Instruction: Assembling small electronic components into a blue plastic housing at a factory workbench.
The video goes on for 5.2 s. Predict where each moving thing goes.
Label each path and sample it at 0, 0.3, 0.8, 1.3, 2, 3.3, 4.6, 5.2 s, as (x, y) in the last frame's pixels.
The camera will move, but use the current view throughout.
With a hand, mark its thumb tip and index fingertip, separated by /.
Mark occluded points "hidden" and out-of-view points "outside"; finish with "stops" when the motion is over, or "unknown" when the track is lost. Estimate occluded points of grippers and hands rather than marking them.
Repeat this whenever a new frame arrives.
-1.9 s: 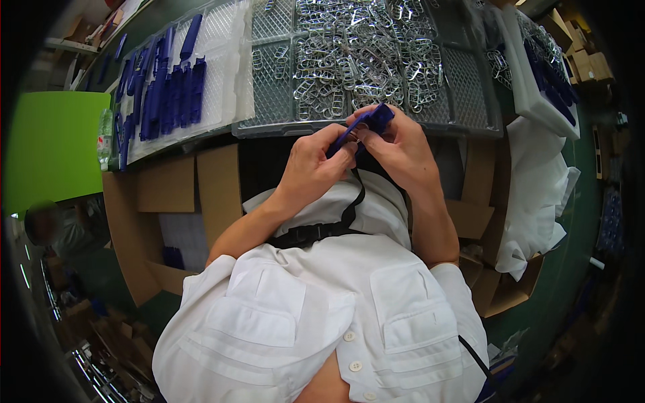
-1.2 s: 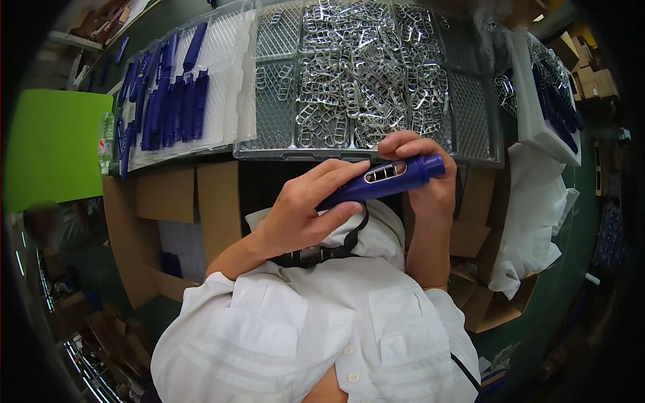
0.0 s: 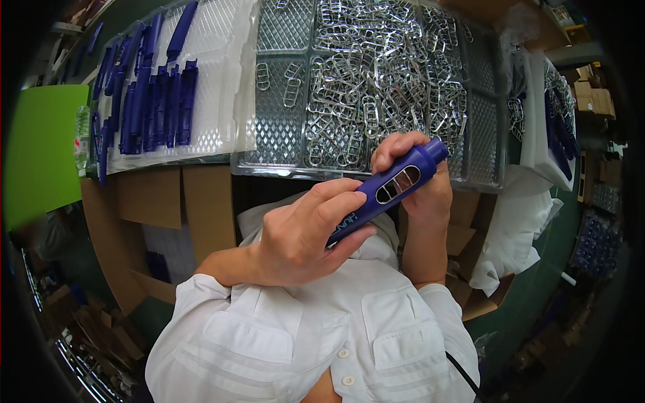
blue plastic housing shell: (386, 190) (380, 180) (376, 174) (384, 186) (379, 168) (345, 175) hidden (156, 249)
chrome oval button frame: (397, 184) (391, 175) (390, 170) (389, 190) (376, 178) (434, 160) hidden hidden
left hand: (364, 226)/(361, 193) (362, 214)/(353, 178) (361, 222)/(353, 165) (366, 203)/(378, 182) (359, 185)/(369, 172) (332, 163)/(360, 170) (106, 387)/(110, 397) (180, 306)/(198, 278)
right hand: (404, 174)/(398, 146) (424, 178)/(393, 111) (404, 162)/(395, 108) (397, 184)/(393, 128) (368, 181)/(377, 147) (444, 167)/(441, 152) (446, 102)/(446, 96) (478, 161)/(483, 155)

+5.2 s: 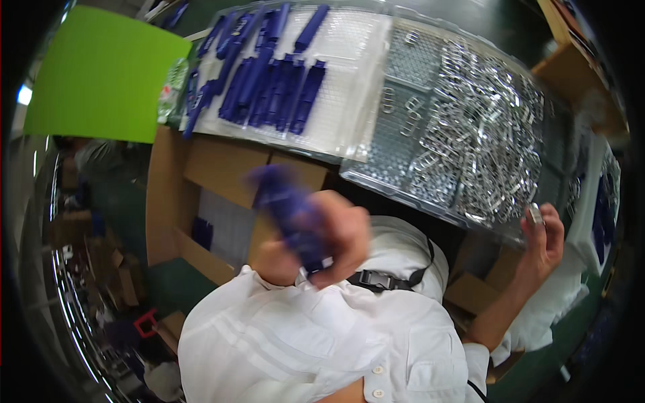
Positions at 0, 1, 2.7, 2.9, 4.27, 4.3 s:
blue plastic housing shell: (290, 217) (431, 202) (438, 214) (443, 201) (460, 219) (459, 219)
chrome oval button frame: (535, 215) (441, 228) hidden hidden (466, 213) (466, 214)
left hand: (289, 276)/(331, 253) (410, 227)/(428, 207) (432, 226)/(430, 231) (429, 216)/(433, 205) (434, 262)/(446, 216) (434, 262)/(448, 218)
right hand: (536, 220)/(541, 215) (457, 223)/(463, 213) (444, 216)/(453, 205) (454, 200)/(460, 186) (492, 211)/(476, 168) (491, 211)/(474, 168)

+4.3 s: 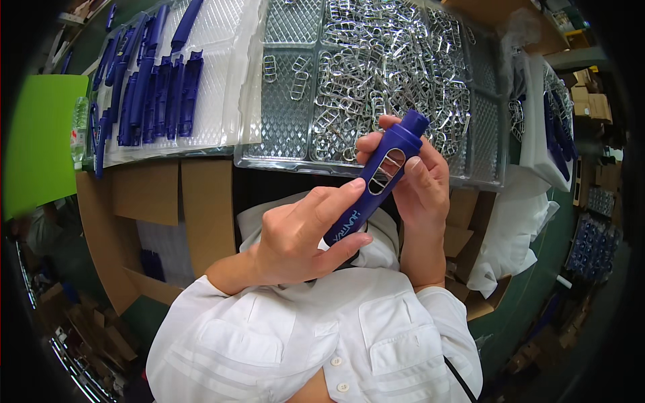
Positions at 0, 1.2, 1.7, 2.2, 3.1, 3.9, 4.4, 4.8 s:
blue plastic housing shell: (377, 179) (201, 194) (195, 165) (218, 10) outside outside hidden hidden
blue plastic housing shell with chrome trim: (102, 144) (102, 144) (102, 144) (102, 144) hidden (96, 143) (241, 194) (376, 202)
chrome oval button frame: (387, 171) (208, 173) (204, 149) outside hidden hidden hidden hidden
left hand: (365, 235)/(363, 182) (222, 238)/(224, 204) (221, 207)/(214, 177) (232, 29)/(226, 25) (110, 44)/(110, 43) (108, 148)/(102, 139) (223, 102)/(222, 91) (338, 103)/(338, 98)
right hand: (419, 161)/(387, 115) (259, 162)/(246, 127) (296, 158)/(281, 126) (395, 174)/(380, 138) (437, 176)/(424, 149) (434, 177)/(424, 158) (381, 188)/(378, 145) (408, 180)/(389, 156)

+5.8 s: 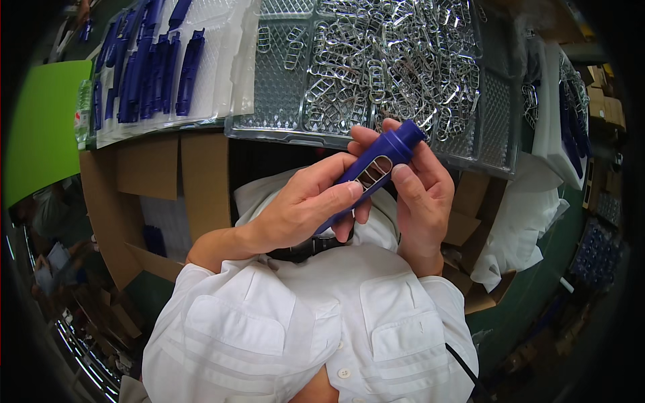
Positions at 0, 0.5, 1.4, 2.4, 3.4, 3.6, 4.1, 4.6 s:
blue plastic housing shell with chrome trim: (369, 175) (374, 161) (353, 167) (350, 187) (377, 136) (336, 70) outside outside
left hand: (358, 183)/(369, 183) (360, 178)/(371, 159) (328, 177)/(361, 167) (316, 213)/(315, 175) (340, 180)/(322, 136) (301, 111)/(272, 69) outside (131, 230)/(130, 224)
right hand: (401, 162)/(391, 121) (373, 165)/(385, 123) (382, 148)/(372, 109) (387, 192)/(378, 130) (436, 122)/(411, 81) (446, 114)/(426, 74) (464, 153)/(462, 127) (432, 88)/(430, 72)

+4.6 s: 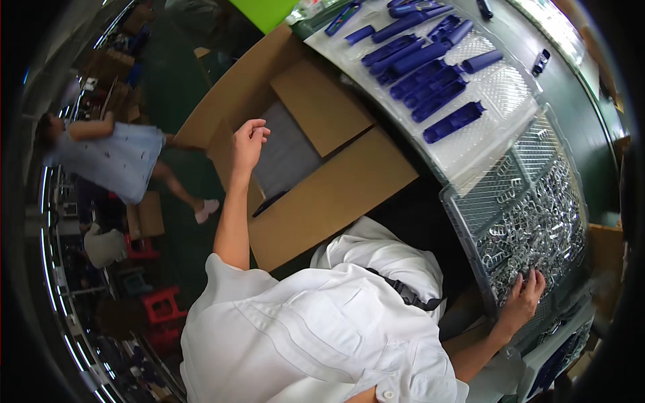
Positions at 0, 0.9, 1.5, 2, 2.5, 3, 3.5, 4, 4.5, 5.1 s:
blue plastic housing shell: hidden (246, 155) (248, 155) (247, 123) (502, 308) (497, 318) (508, 313) (506, 307) (508, 323) (511, 320)
chrome oval button frame: hidden hidden hidden (537, 282) (509, 331) (500, 318) (496, 308) (502, 315) (507, 321) (505, 320)
left hand: (260, 128)/(263, 122) (229, 195)/(222, 187) (243, 163)/(242, 158) (237, 116)/(246, 107) (502, 275)/(498, 301) (492, 300)/(492, 312) (480, 310)/(486, 306) (488, 300)/(481, 303) (478, 307)/(498, 297) (472, 308)/(501, 293)
right hand: (526, 278)/(534, 270) (552, 273)/(558, 269) (543, 280)/(542, 272) (535, 291)/(545, 285) (508, 341)/(520, 340) (511, 325)/(518, 327) (521, 316)/(532, 322) (499, 302)/(513, 303) (509, 326)/(524, 326) (510, 317)/(526, 310)

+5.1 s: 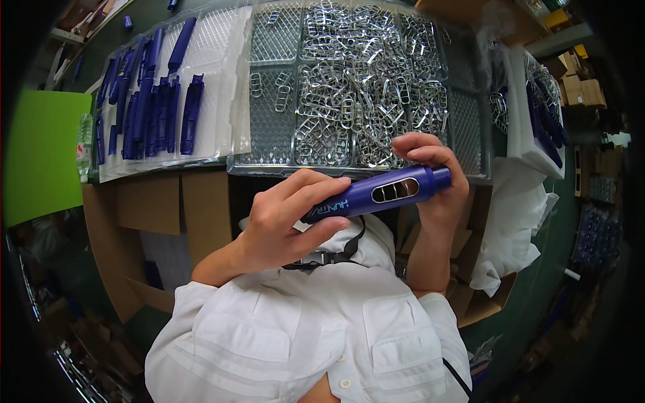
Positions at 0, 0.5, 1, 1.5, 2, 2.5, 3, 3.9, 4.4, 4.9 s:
blue plastic housing shell: (379, 193) (378, 185) (383, 194) (344, 166) (384, 175) (407, 169) (404, 160) (386, 144) (308, 136) (324, 153)
chrome oval button frame: (395, 189) (385, 191) (383, 204) (393, 192) (400, 182) (407, 173) (411, 172) (378, 175) (548, 87) hidden
left hand: (342, 221)/(346, 180) (354, 213)/(358, 180) (367, 212)/(379, 178) (332, 165)/(347, 177) (378, 162)/(382, 185) (404, 179)/(401, 184) (400, 177)/(387, 170) (376, 155)/(367, 138) (284, 122)/(331, 130) (298, 136)/(344, 136)
right hand: (397, 180)/(411, 150) (397, 191)/(396, 153) (368, 205)/(389, 163) (345, 182)/(345, 152) (400, 188)/(402, 171) (417, 169)/(405, 157) (427, 177)/(416, 151) (400, 152)/(375, 158) (555, 87)/(553, 83) (423, 74)/(424, 72)

